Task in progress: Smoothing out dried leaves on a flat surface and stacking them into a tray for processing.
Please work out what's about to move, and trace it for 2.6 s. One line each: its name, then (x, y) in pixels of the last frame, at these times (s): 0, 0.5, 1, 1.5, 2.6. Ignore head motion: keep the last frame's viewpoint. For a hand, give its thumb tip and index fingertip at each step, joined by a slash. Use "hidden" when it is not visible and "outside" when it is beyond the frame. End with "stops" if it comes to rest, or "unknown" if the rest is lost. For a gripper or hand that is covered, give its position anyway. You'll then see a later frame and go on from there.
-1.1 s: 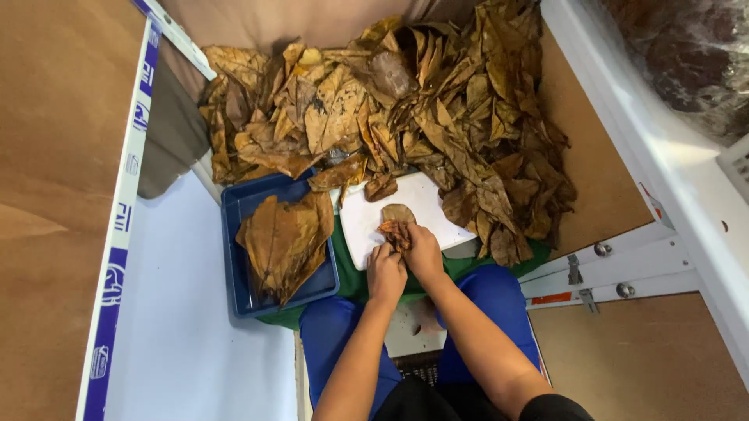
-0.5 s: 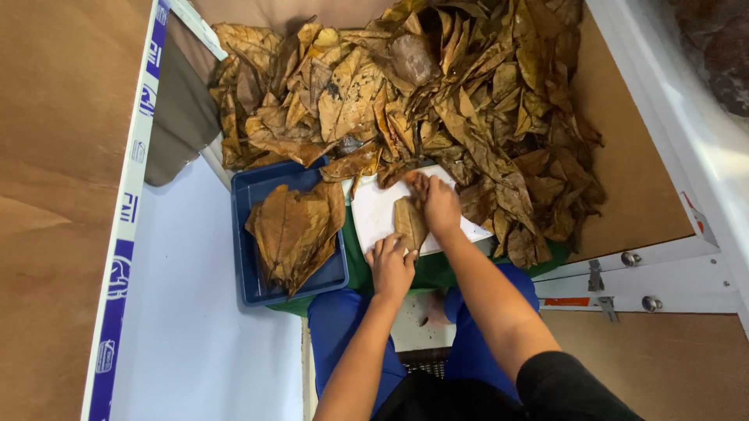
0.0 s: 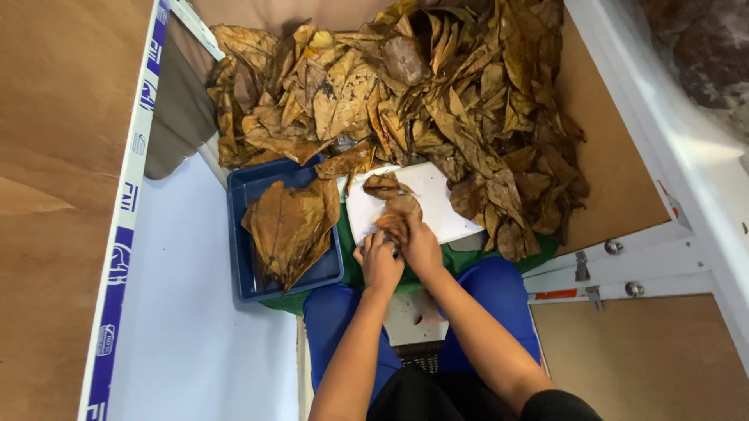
crumpled orange-brown wiping wad: (393, 223) (401, 206) (409, 175) (385, 229) (396, 237)
small folded brown leaf: (384, 186) (384, 183) (384, 172) (362, 188) (362, 188)
left hand: (401, 250)/(397, 250) (406, 248)/(396, 237) (402, 245)/(390, 229) (394, 249)/(388, 248) (393, 249)/(385, 225)
right hand: (402, 236)/(405, 227) (416, 211)/(416, 210) (415, 188)/(424, 180) (393, 237)/(393, 231) (407, 241)/(406, 239)

